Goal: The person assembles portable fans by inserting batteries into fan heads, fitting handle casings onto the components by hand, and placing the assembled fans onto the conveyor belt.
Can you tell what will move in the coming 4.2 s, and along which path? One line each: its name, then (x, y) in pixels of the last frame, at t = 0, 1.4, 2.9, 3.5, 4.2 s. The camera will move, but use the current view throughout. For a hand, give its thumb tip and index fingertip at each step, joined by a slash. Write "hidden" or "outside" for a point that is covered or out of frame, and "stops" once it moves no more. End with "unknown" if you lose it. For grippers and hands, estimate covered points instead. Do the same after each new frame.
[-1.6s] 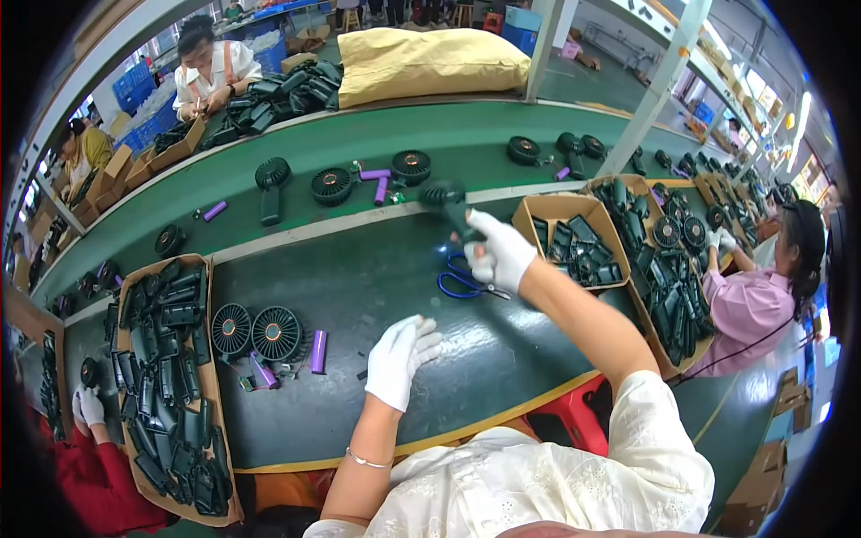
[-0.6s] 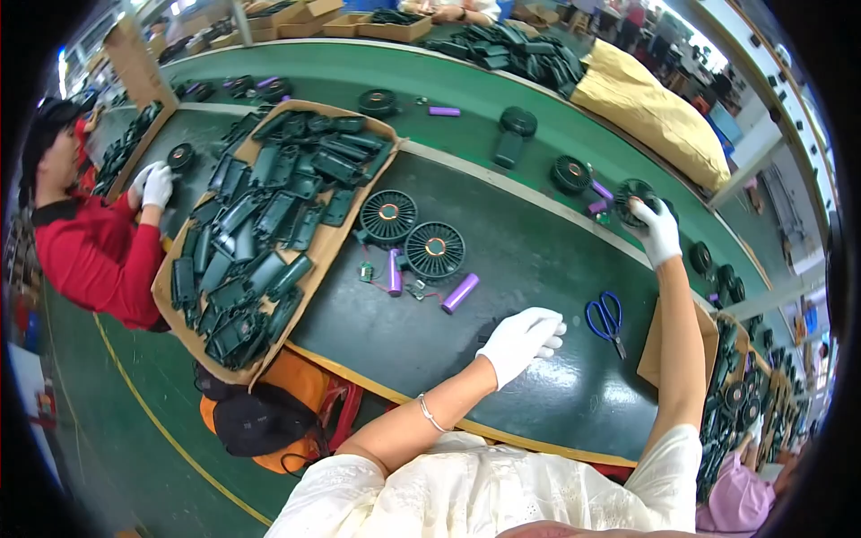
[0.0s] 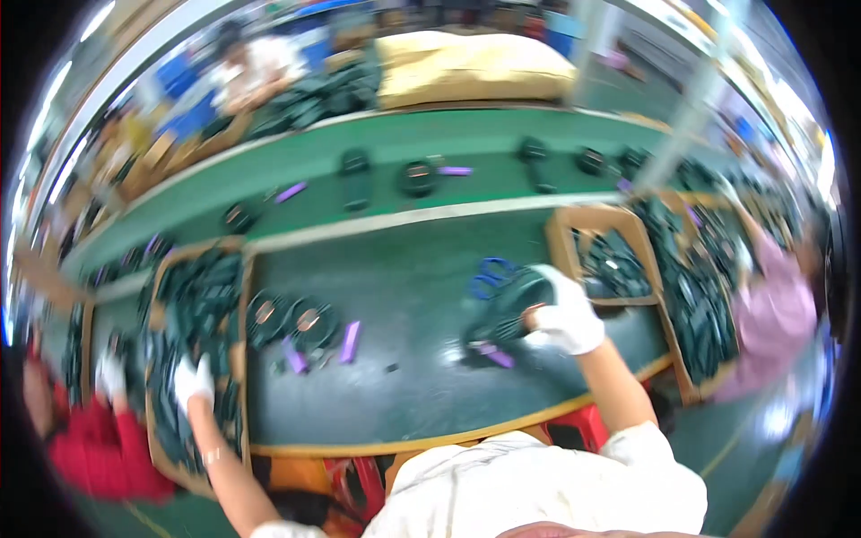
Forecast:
round green fan head: (519, 299) (522, 292) (480, 313) (462, 291) (454, 295)
purple battery with circuit board: (495, 355) (502, 387) (529, 317) (501, 344) (495, 344)
left hand: (199, 356)/(187, 355) (486, 343)/(494, 339) (473, 344)/(470, 320) (466, 323)/(475, 331) (458, 321)/(474, 332)
right hand: (527, 316)/(520, 280) (512, 289)/(506, 279) (496, 336)/(494, 319) (483, 339)/(482, 331) (484, 341)/(479, 330)

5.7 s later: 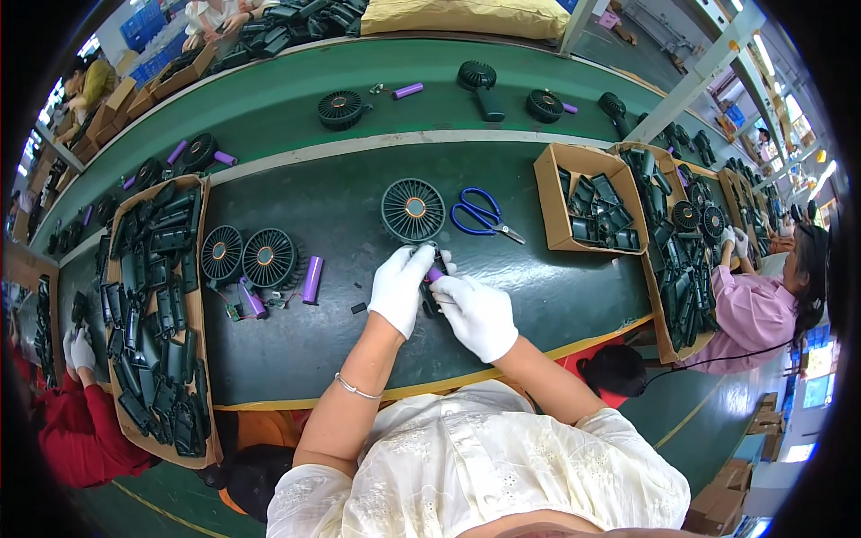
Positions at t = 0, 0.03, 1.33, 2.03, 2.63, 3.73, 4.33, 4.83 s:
round green fan head: (413, 210) (413, 210) (398, 205) (447, 204) (407, 198) (408, 219) (438, 216) (469, 192)
green handle casing shell: (430, 296) (430, 296) (432, 282) (456, 277) (439, 266) (441, 277) (458, 288) (451, 275)
green handle cover: hidden hidden hidden hidden (502, 260) (450, 266) (463, 283) (454, 272)
left hand: (426, 250)/(437, 251) (426, 249)/(437, 250) (415, 245)/(427, 238) (439, 268)/(438, 242) (428, 253)/(429, 234) (424, 254)/(428, 232) (432, 263)/(439, 247) (429, 261)/(432, 233)
right hand: (437, 305)/(434, 289) (436, 308)/(433, 290) (423, 298)/(436, 281) (565, 243)/(555, 226) (522, 287)/(524, 237) (439, 296)/(438, 265) (442, 309)/(436, 307) (448, 267)/(420, 309)

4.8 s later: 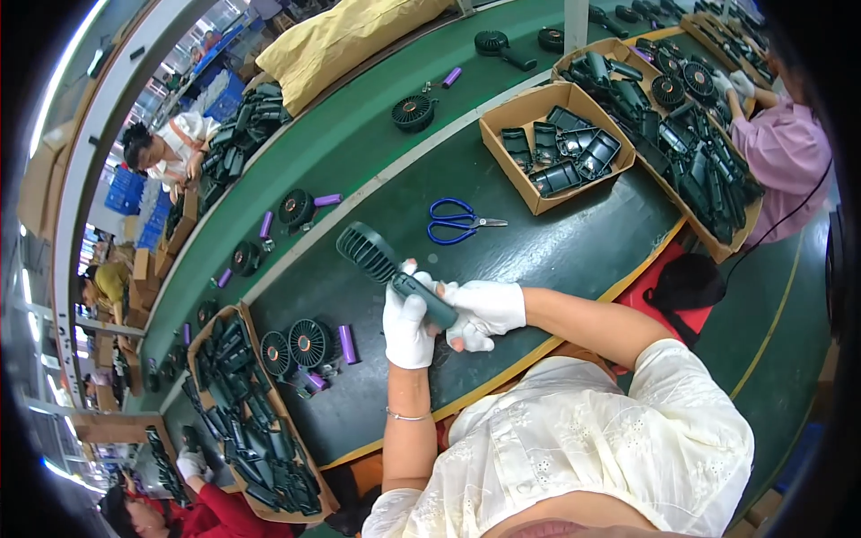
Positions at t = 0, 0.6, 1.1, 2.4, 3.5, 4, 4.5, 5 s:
round green fan head: (366, 250) (375, 126) (393, 100) stops
green handle casing shell: (421, 304) (423, 186) (425, 114) stops
green handle cover: (425, 299) (425, 183) (425, 112) stops
round green fan head: (296, 207) (296, 207) (290, 210) (473, 236) (485, 230) (461, 237) (378, 244) (452, 269)
purple battery with circuit board: (327, 200) hidden hidden (443, 334) (460, 336) (471, 347) (481, 320) (490, 262)
green handle casing shell: hidden hidden hidden hidden (449, 277) (447, 295) (414, 317) (431, 314)
left hand: (414, 293)/(416, 262) (363, 160)/(353, 164) (316, 203)/(312, 190) (233, 423)/(225, 430) (462, 282)/(453, 264) (456, 287)/(450, 283) (390, 293)/(401, 278) (447, 305)/(439, 287)
right hand: (440, 286)/(437, 331) (434, 338)/(424, 351) (430, 335)/(422, 345) (475, 233)/(445, 247) (482, 249)/(470, 235) (462, 293)/(459, 283) (465, 299)/(464, 300) (462, 288)/(447, 276)

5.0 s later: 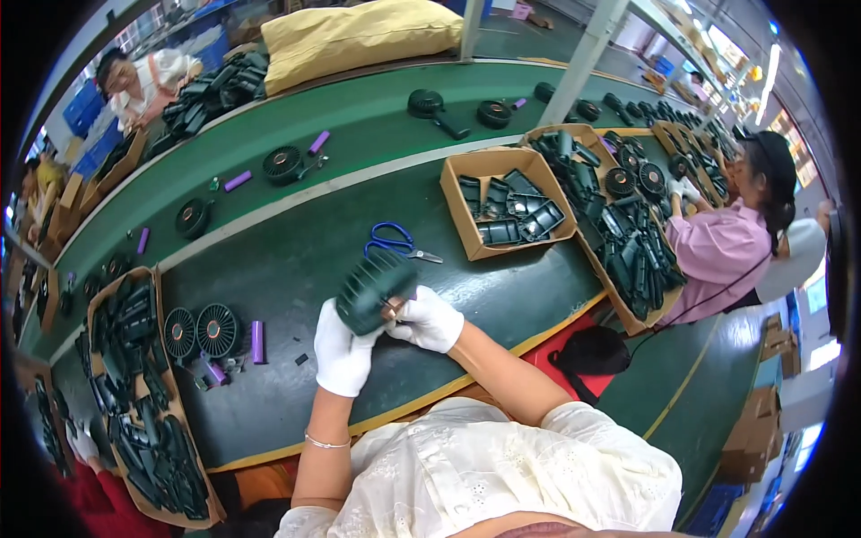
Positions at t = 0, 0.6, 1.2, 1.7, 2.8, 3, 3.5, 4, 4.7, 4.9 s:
round green fan head: (375, 292) (343, 261) (357, 271) (357, 270) (316, 265) (314, 264) (303, 262) (287, 267) (301, 269) (311, 263)
purple battery with circuit board: (418, 292) (421, 284) (398, 309) (388, 321) (372, 310) (354, 326) (353, 321) (349, 312) (348, 320) (359, 319)
green handle casing shell: (351, 329) (370, 331) (369, 343) (371, 343) (360, 331) (356, 322) (352, 322) (347, 311) (348, 323) (353, 313)
left hand: (373, 323)/(365, 304) (354, 300)/(365, 293) (352, 299)/(375, 307) (351, 300)/(371, 303) (337, 297)/(347, 294) (335, 295)/(348, 290) (330, 293)/(341, 286) (319, 292)/(330, 280) (336, 303)/(338, 285) (350, 308)/(344, 286)
right hand: (389, 310)/(374, 296) (393, 292)/(387, 275) (380, 314)/(374, 304) (387, 318)/(375, 309) (379, 344)/(373, 336) (368, 360)/(361, 355) (359, 350)/(363, 304) (360, 336)/(373, 314) (353, 315)/(361, 312) (360, 312)/(366, 308)

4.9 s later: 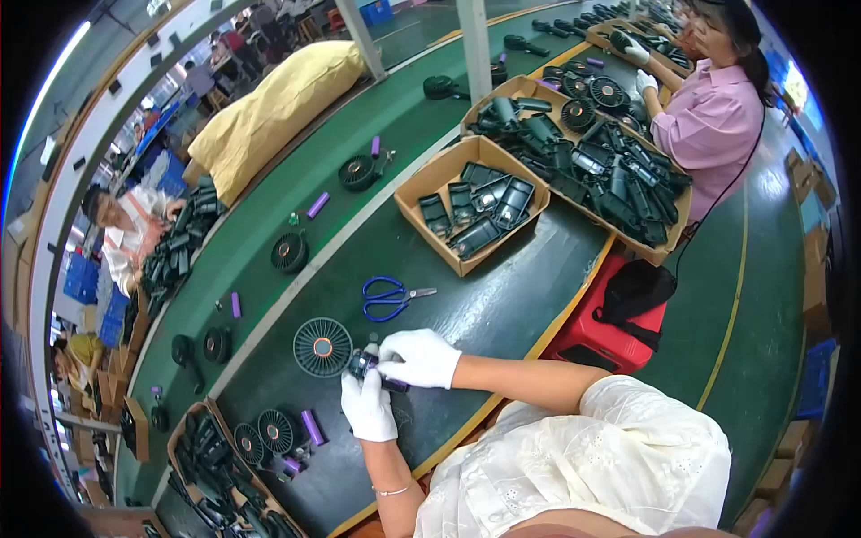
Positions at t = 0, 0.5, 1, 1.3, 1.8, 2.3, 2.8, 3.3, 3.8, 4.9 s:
round green fan head: (323, 347) (322, 344) (320, 345) (312, 346) (311, 346) (317, 346) (324, 336) (313, 369) (299, 384) (292, 390)
green handle casing shell: (378, 373) (383, 374) (381, 372) (372, 369) (373, 374) (369, 377) (377, 363) (373, 382) (366, 392) hidden
green handle cover: hidden hidden (431, 235) (425, 358) (394, 361) (374, 371) (377, 355) (372, 375) (369, 388) hidden
left hand: (373, 371)/(361, 352) (373, 371)/(364, 350) (370, 370)/(359, 351) (365, 369)/(354, 349) (362, 368)/(351, 350) (368, 374)/(360, 353) (377, 371)/(368, 346) (355, 374)/(353, 357) (347, 380)/(347, 361) (338, 382)/(339, 358)
right hand: (383, 370)/(388, 363) (510, 206)/(491, 200) (464, 278)/(440, 241) (446, 361)/(422, 341) (409, 374)/(389, 345) (384, 383)/(369, 360) (397, 375)/(376, 346) (398, 381)/(374, 367) (387, 406)/(366, 366) (386, 392)/(365, 368)

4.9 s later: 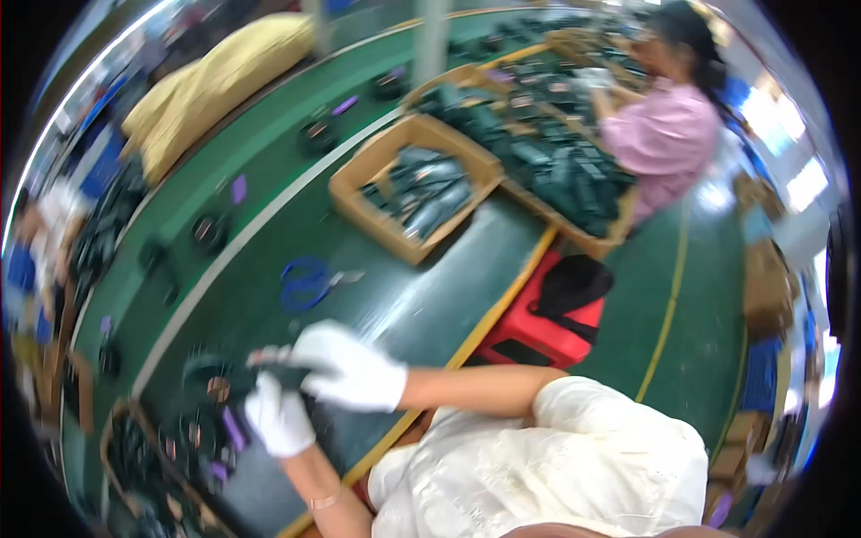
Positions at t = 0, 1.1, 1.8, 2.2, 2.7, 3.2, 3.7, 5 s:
round green fan head: (211, 382) (236, 331) (187, 297) (200, 195) (217, 177) stops
green handle casing shell: hidden (305, 367) (216, 338) (216, 305) (218, 260) (225, 211) stops
green handle cover: hidden (306, 360) (218, 335) (217, 302) (218, 258) (224, 208) stops
round green fan head: (209, 231) (209, 231) (209, 231) (209, 231) (260, 177) (287, 385) (288, 403) (287, 310)
purple battery with circuit board: (238, 190) (238, 190) (238, 190) (238, 190) (302, 146) (270, 275) (264, 423) (314, 408)
left hand: (260, 373)/(261, 345) (292, 368)/(286, 340) (191, 312)/(199, 316) (239, 191)/(215, 171) (205, 185)/(230, 185) (321, 392)/(265, 373) (198, 523)/(193, 522) (310, 360)/(305, 339)
right hand: (313, 385)/(289, 357) (314, 390)/(319, 392) (321, 414)/(315, 404) (315, 420)/(313, 414) (298, 403)/(303, 402) (308, 396)/(272, 371) (316, 377)/(293, 349) (301, 305)/(297, 296)

